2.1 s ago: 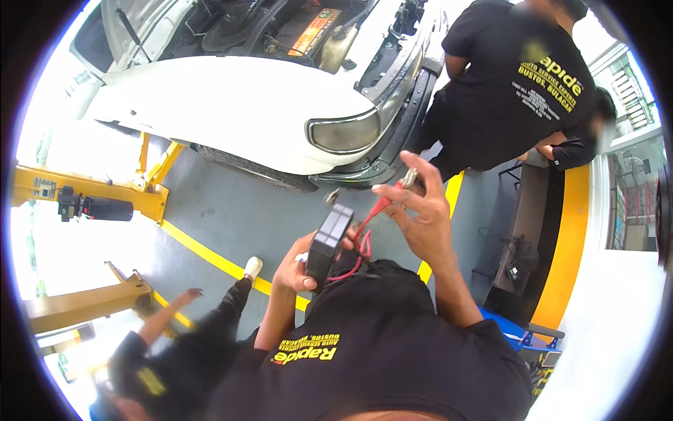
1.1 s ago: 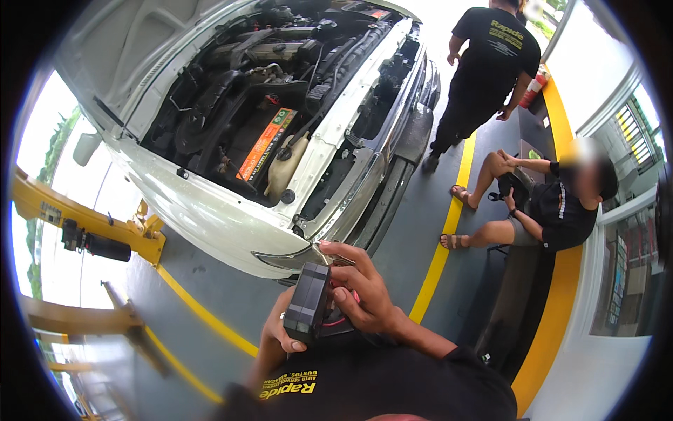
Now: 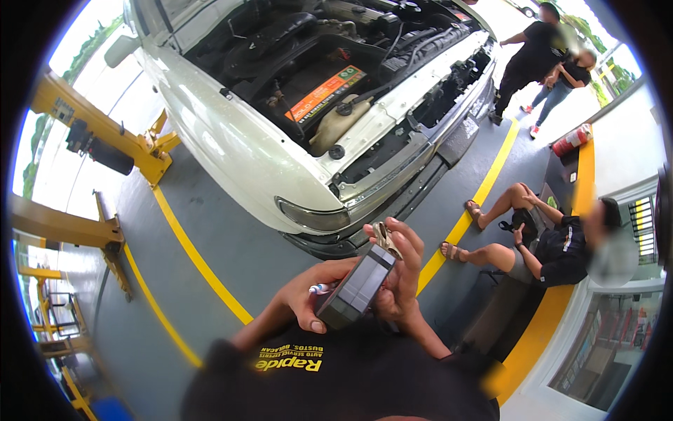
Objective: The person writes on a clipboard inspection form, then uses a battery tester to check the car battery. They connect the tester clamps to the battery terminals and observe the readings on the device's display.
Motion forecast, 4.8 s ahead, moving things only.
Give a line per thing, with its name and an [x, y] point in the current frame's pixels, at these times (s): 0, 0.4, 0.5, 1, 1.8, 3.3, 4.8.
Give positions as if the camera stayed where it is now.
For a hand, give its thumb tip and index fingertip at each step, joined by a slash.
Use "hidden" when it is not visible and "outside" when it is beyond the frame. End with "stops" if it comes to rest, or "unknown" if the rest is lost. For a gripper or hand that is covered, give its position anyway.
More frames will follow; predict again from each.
black handheld battery tester: [355, 287] [352, 289] [350, 291] [348, 298] [349, 302] [179, 279] [165, 157]
red tester clamp: [385, 240] [377, 242] [376, 241] [379, 251] [367, 255] [213, 248] [201, 154]
black tester clamp: hidden hidden hidden hidden hidden [233, 233] [224, 152]
pen with pale green grip: [319, 288] [312, 292] [310, 295] [312, 301] [311, 307] [242, 278] [209, 191]
left hand: [315, 335]/[377, 279] [309, 339]/[372, 287] [308, 340]/[371, 286] [308, 348]/[370, 291] [310, 346]/[366, 285] [195, 278]/[205, 276] [174, 173]/[178, 172]
right hand: [379, 293]/[397, 232] [402, 261]/[394, 217] [404, 255]/[386, 217] [404, 262]/[366, 241] [378, 263]/[361, 259] [351, 140]/[338, 119] [326, 94]/[323, 78]

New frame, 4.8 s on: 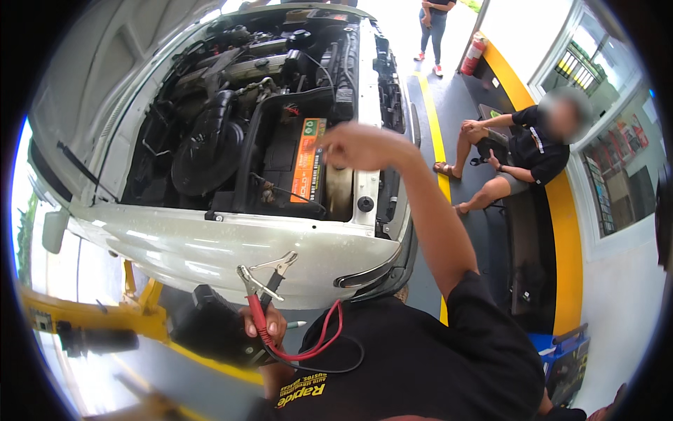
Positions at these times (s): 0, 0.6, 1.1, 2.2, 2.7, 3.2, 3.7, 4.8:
black handheld battery tester: [216, 328] [203, 313] [216, 303] [211, 330] [213, 332] [211, 336] [214, 333] [215, 322]
red tester clamp: [252, 298] [233, 292] [245, 283] [251, 299] [247, 303] [247, 306] [252, 302] [252, 293]
black tester clamp: [276, 278] [261, 263] [275, 255] [273, 277] [268, 279] [269, 281] [273, 279] [274, 272]
left hand: [239, 335]/[246, 332] [220, 311]/[224, 309] [234, 297]/[235, 300] [236, 337]/[245, 338] [235, 339]/[242, 336] [236, 341]/[243, 339] [238, 341]/[246, 342] [240, 330]/[247, 328]
right hand: [331, 159]/[310, 145] [332, 166]/[318, 139] [344, 217]/[337, 213] [324, 179]/[316, 173] [346, 89]/[352, 59] [340, 99]/[338, 66] [330, 168]/[313, 162] [322, 183]/[317, 179]

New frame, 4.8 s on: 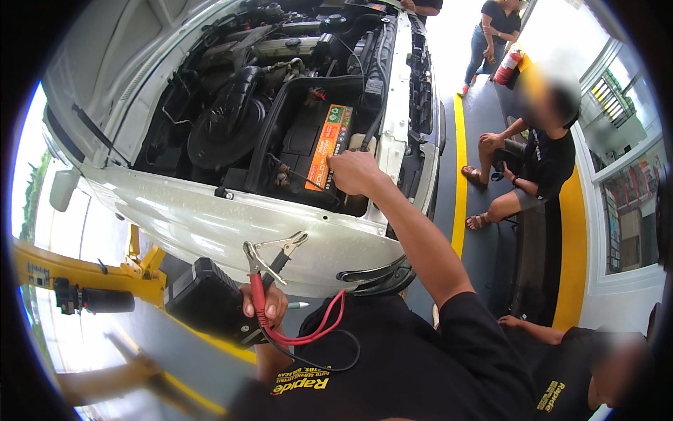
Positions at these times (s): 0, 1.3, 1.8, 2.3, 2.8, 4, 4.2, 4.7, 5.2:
black handheld battery tester: [213, 302] [215, 285] [211, 284] [210, 285] [216, 286] [220, 286] [220, 288] [242, 288] [273, 302]
red tester clamp: [256, 278] [264, 258] [258, 259] [259, 259] [262, 261] [266, 263] [265, 263] [289, 261] [312, 262]
black tester clamp: [281, 259] [290, 242] [285, 244] [286, 244] [287, 245] [290, 248] [289, 249] [302, 248] [324, 232]
pen with pale green grip: [296, 305] [301, 292] [299, 293] [298, 295] [298, 294] [304, 297] [303, 298] [292, 305] [281, 313]
left hand: [238, 313]/[245, 312] [243, 294]/[249, 297] [240, 295]/[245, 296] [240, 298]/[246, 299] [241, 292]/[248, 296] [247, 295]/[254, 295] [246, 295]/[254, 296] [233, 327]/[270, 285] [241, 340]/[288, 286]
right hand: [342, 174]/[336, 168] [349, 181]/[329, 158] [351, 180]/[331, 158] [351, 180]/[331, 158] [351, 182]/[331, 158] [348, 183]/[329, 156] [347, 183]/[330, 157] [302, 271]/[289, 231] [313, 294]/[314, 236]

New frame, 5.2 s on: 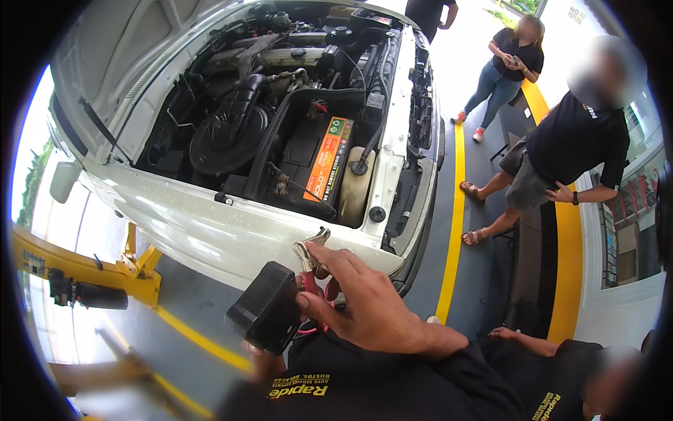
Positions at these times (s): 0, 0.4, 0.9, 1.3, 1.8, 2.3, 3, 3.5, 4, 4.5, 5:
black handheld battery tester: [267, 307] [290, 317] [254, 306] [203, 304] [194, 305] [190, 300] [217, 352] [202, 336] [144, 256] [147, 176] [143, 185]
red tester clamp: [307, 269] [316, 271] [378, 249] [410, 223] [434, 215] [429, 210] [414, 233] [406, 224] [391, 231] [378, 237] [380, 241]
black tester clamp: [320, 241] [320, 242] [276, 246] [249, 248] [240, 251] [245, 250] [265, 294] [250, 283] [186, 229] [187, 167] [183, 194]
pen with pale green grip: [274, 318] [264, 323] [268, 317] [271, 311] [276, 304] [275, 303] [302, 346] [282, 334] [207, 278] [196, 214] [198, 217]
left hand: [233, 342]/[283, 292] [271, 355]/[313, 293] [255, 344]/[301, 299] [216, 341]/[242, 312] [217, 315]/[225, 319] [220, 313]/[225, 318] [246, 357]/[254, 360] [230, 345]/[238, 346] [156, 275]/[158, 276] [148, 205]/[147, 201] [144, 206]/[143, 202]
right hand: [307, 301]/[310, 244] [322, 300]/[320, 260] [370, 268]/[379, 232] [403, 238]/[413, 212] [427, 227]/[422, 215] [428, 218]/[416, 211] [427, 233]/[404, 244] [417, 224]/[397, 239] [400, 225]/[379, 222] [391, 236]/[375, 225] [392, 240]/[376, 229]

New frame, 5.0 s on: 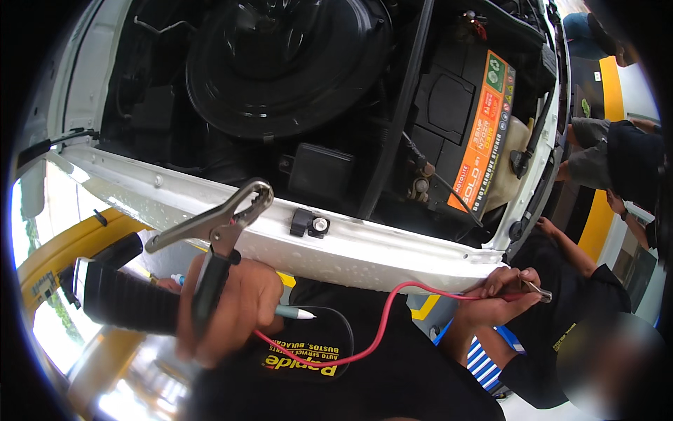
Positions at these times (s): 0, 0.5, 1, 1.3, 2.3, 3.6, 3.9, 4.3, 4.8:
black handheld battery tester: [131, 298] [131, 315] [127, 317] [148, 280] [153, 292] [184, 285] [183, 290] [178, 292] [183, 278]
red tester clamp: [527, 294] [524, 294] [525, 296] [522, 304] [520, 268] [537, 247] [532, 249] [530, 253] [536, 270]
black tester clamp: [220, 253] [218, 272] [183, 273] [165, 239] [219, 231] [250, 226] [252, 233] [235, 215] [246, 201]
pen with pale green grip: [290, 313] [295, 309] [293, 315] [283, 317] [300, 304] [311, 308] [313, 313] [304, 292] [308, 282]
left hand: [169, 339]/[174, 359] [173, 338]/[185, 367] [173, 336]/[183, 362] [168, 333]/[176, 361] [186, 334]/[192, 344] [179, 306]/[227, 297] [180, 310]/[229, 299] [195, 291]/[211, 291] [179, 304]/[215, 275]
right hand: [540, 302]/[523, 270] [540, 302]/[524, 265] [541, 301]/[522, 269] [536, 306]/[518, 276] [519, 266]/[497, 254] [536, 225]/[508, 219] [528, 224]/[500, 221] [517, 214]/[489, 213] [521, 220]/[493, 218]

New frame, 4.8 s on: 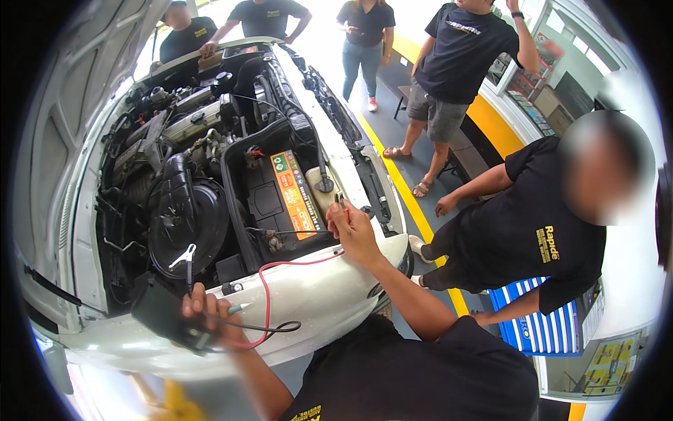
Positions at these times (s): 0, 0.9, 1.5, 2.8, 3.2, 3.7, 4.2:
black handheld battery tester: [173, 317] [175, 314] [175, 313] [178, 310] [179, 313] [182, 314] [189, 313]
red tester clamp: [343, 208] [343, 209] [342, 209] [269, 163] [265, 160] [256, 172] [256, 172]
black tester clamp: [188, 267] [193, 267] [193, 267] [196, 265] [197, 266] [202, 273] [210, 277]
left hand: [175, 340]/[188, 312] [183, 320]/[193, 314] [178, 337]/[192, 313] [174, 347]/[202, 302] [175, 351]/[203, 302] [178, 350]/[196, 289] [180, 351]/[211, 293]
right hand: [333, 204]/[330, 221] [332, 204]/[329, 222] [332, 205]/[330, 223] [262, 169]/[281, 166] [258, 168]/[277, 165] [205, 265]/[187, 244] [224, 264]/[192, 258]

